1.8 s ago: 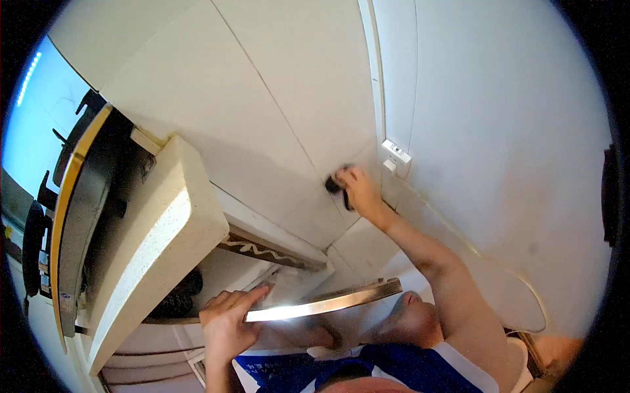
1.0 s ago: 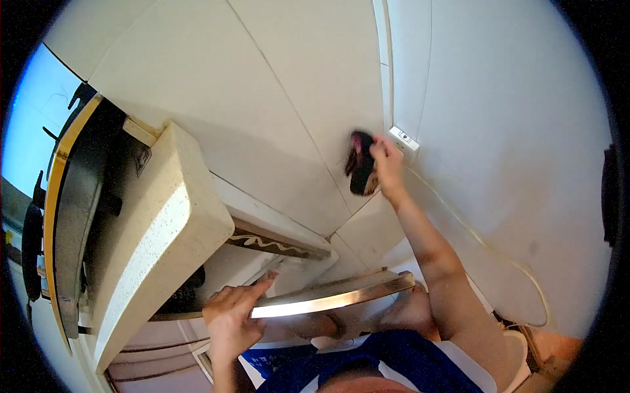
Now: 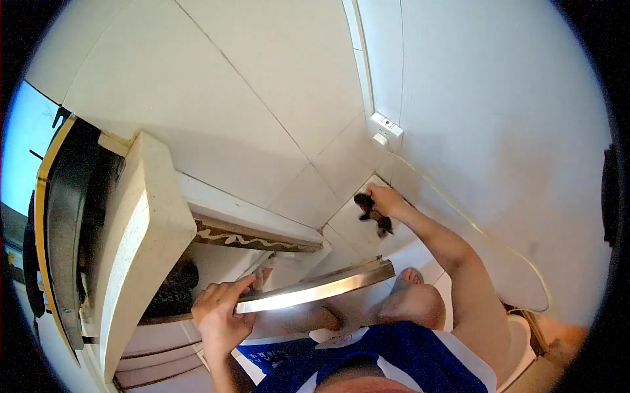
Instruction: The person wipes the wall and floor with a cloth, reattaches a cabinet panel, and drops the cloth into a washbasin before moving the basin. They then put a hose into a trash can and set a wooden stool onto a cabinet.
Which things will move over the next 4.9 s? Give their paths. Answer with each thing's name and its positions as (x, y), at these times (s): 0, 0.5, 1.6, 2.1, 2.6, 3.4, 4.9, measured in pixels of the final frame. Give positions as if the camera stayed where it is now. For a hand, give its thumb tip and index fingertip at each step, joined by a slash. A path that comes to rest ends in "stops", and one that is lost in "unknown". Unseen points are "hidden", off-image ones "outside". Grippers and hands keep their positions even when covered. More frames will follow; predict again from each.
dark patterned cloth: (373, 213) (341, 120) hidden (407, 230) (408, 224) (380, 228) (83, 24)
metal-edged cabinet panel: (303, 297) (291, 306) (298, 312) (297, 310) (301, 315) (290, 329) (269, 337)
left hand: (252, 309)/(251, 281) (249, 313)/(243, 285) (252, 315)/(246, 289) (241, 315)/(246, 289) (252, 318)/(246, 293) (249, 328)/(238, 302) (243, 336)/(236, 313)
right hand: (372, 202)/(371, 193) (355, 111)/(361, 90) (362, 188)/(363, 189) (407, 227)/(412, 217) (415, 233)/(416, 229) (379, 196)/(378, 198) unknown

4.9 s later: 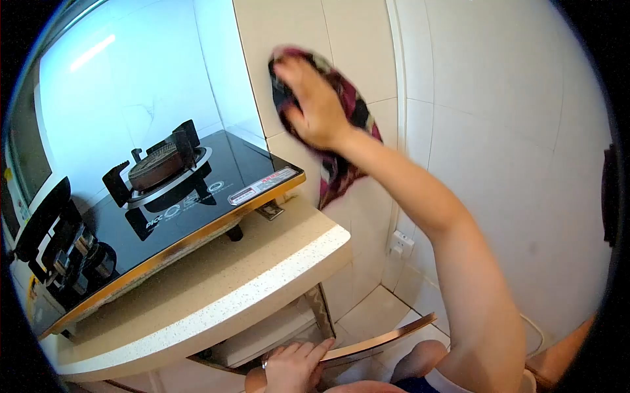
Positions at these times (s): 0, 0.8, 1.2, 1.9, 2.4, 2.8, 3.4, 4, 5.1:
dark patterned cloth: (340, 118) (355, 290) (382, 286) (386, 133) (343, 111) (353, 252) (363, 312) (372, 168) (366, 298)
metal-edged cabinet panel: (359, 356) (368, 346) (365, 344) (359, 350) (360, 342) (367, 342) (364, 334) (366, 340) (368, 331)
left hand: (330, 364)/(334, 339) (330, 357)/(334, 333) (330, 356)/(335, 333) (326, 361)/(332, 339) (326, 356)/(327, 333) (330, 354)/(331, 334) (327, 352)/(331, 330) (323, 353)/(330, 332) (328, 346)/(334, 323)
right hand: (288, 105)/(279, 69) (356, 304)/(346, 302) (382, 261)/(379, 260) (376, 78)/(398, 66) (294, 109)/(298, 65) (333, 271)/(317, 266) (363, 303)/(355, 298) (362, 107)/(355, 81) (372, 289)/(373, 287)

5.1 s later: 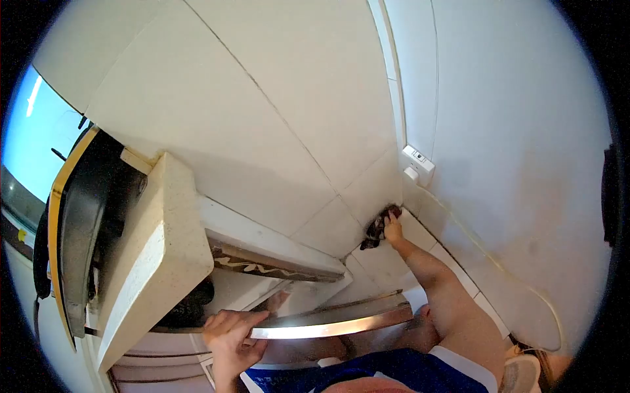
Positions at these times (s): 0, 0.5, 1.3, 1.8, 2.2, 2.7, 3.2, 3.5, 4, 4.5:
dark patterned cloth: (379, 227) (396, 254) (134, 164) (171, 185) (224, 185) (321, 214) (258, 210) (304, 237) (352, 248) (240, 208)
metal-edged cabinet panel: (320, 324) (302, 351) (287, 359) (291, 361) (288, 363) (296, 350) (324, 330) (331, 320) (336, 323) (340, 330)
left hand: (263, 338)/(264, 314) (253, 346)/(252, 329) (251, 349)/(246, 335) (253, 353)/(248, 338) (256, 355)/(248, 340) (259, 346)/(252, 330) (259, 347)/(264, 324) (256, 342)/(262, 320) (262, 338)/(264, 318) (268, 339)/(267, 322)
right hand: (385, 216)/(389, 212) (371, 247)/(377, 238) (78, 105)/(66, 93) (135, 149)/(119, 146) (199, 142)/(186, 138) (297, 163)/(297, 152) (262, 212)/(246, 216) (320, 244)/(303, 245) (358, 247)/(343, 238) (246, 211)/(232, 188)

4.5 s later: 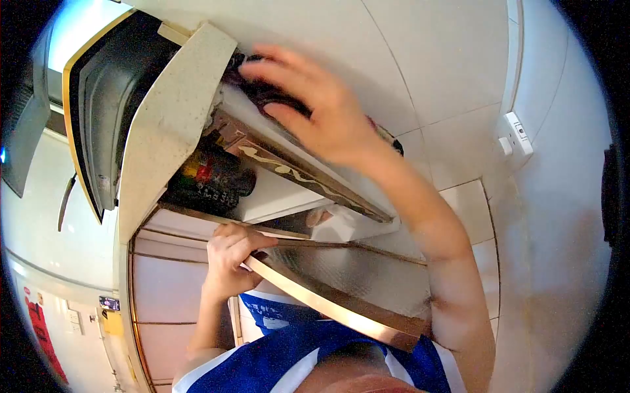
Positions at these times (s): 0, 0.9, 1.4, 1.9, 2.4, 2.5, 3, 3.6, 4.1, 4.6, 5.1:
dark patterned cloth: (271, 95) (409, 207) (419, 99) (427, 205) (350, 96) (302, 36) (371, 145) (437, 184) (365, 72) (483, 112) (458, 193)
metal-edged cabinet panel: (345, 285) (347, 283) (351, 267) (353, 273) (349, 280) (350, 278) (352, 271) (348, 275) (349, 268) (353, 262) (361, 259)
left hand: (267, 258)/(271, 240) (270, 255)/(273, 236) (269, 252)/(278, 231) (270, 248)/(275, 228) (269, 253)/(272, 234) (267, 252)/(273, 234) (271, 250)/(278, 230) (268, 249)/(271, 230) (270, 252)/(271, 232) (275, 240)/(274, 218) (280, 233)/(276, 216)
right hand: (279, 101)/(263, 67) (401, 201)/(391, 195) outside (427, 216)/(424, 215) (400, 120)/(366, 111) (348, 67)/(309, 58) (358, 159)/(353, 151) (441, 183)/(447, 169) (326, 99)/(298, 87) (469, 107)/(483, 86) (469, 191)/(485, 173)

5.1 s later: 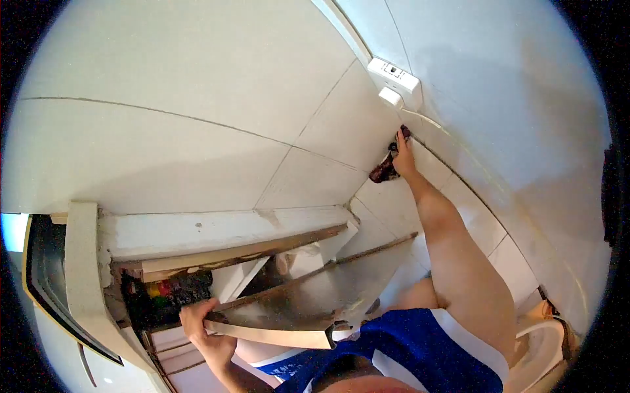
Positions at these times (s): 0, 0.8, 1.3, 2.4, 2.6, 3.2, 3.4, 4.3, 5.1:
dark patterned cloth: (388, 162) (309, 135) (364, 168) (392, 179) (384, 160) (384, 161) (382, 157) (360, 173) (349, 171)
left hand: (228, 315)/(215, 304) (224, 310)/(212, 298) (227, 310)/(212, 298) (218, 302)/(208, 293) (221, 303)/(210, 293) (223, 302)/(208, 289) (222, 303)/(206, 290) (207, 302)/(204, 286) (218, 305)/(206, 294)
right hand: (398, 152)/(401, 127) (325, 141)/(302, 130) (367, 175)/(361, 169) (397, 172)/(395, 163) (383, 156)/(379, 144) (389, 151)/(389, 140) (387, 163)/(384, 151) (364, 189)/(355, 187) (353, 185)/(342, 188)

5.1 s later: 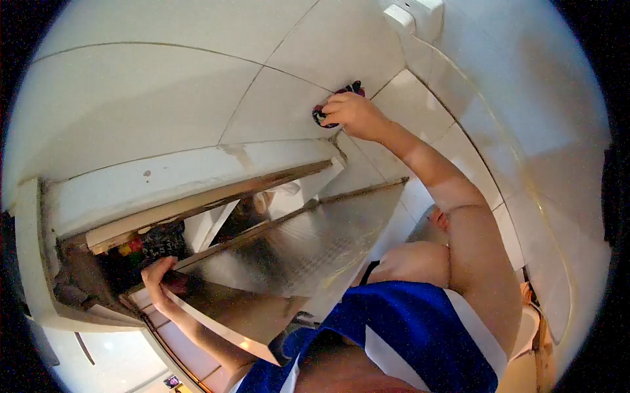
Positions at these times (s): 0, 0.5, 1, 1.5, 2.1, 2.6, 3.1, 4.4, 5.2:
dark patterned cloth: (337, 102) (370, 108) (334, 104) (331, 135) (343, 142) (397, 159) (358, 135) (446, 153) (442, 154)
metal-edged cabinet panel: (285, 265) (284, 260) (276, 265) (276, 263) (276, 268) (281, 262) (275, 268) (283, 251) (284, 254)
left hand: (178, 270)/(165, 257) (172, 271)/(164, 256) (169, 268)/(159, 253) (176, 266)/(155, 247) (162, 264)/(149, 249) (177, 270)/(162, 251) (170, 271)/(155, 250) (183, 276)/(157, 247) (173, 272)/(156, 253)
right hand: (341, 120)/(327, 122) (367, 125)/(361, 125) (322, 131)/(304, 133) (349, 145)/(329, 142) (359, 159)/(341, 147) (401, 162)/(404, 159) (364, 153)/(345, 142) (446, 160)/(449, 134) (446, 156)/(452, 136)

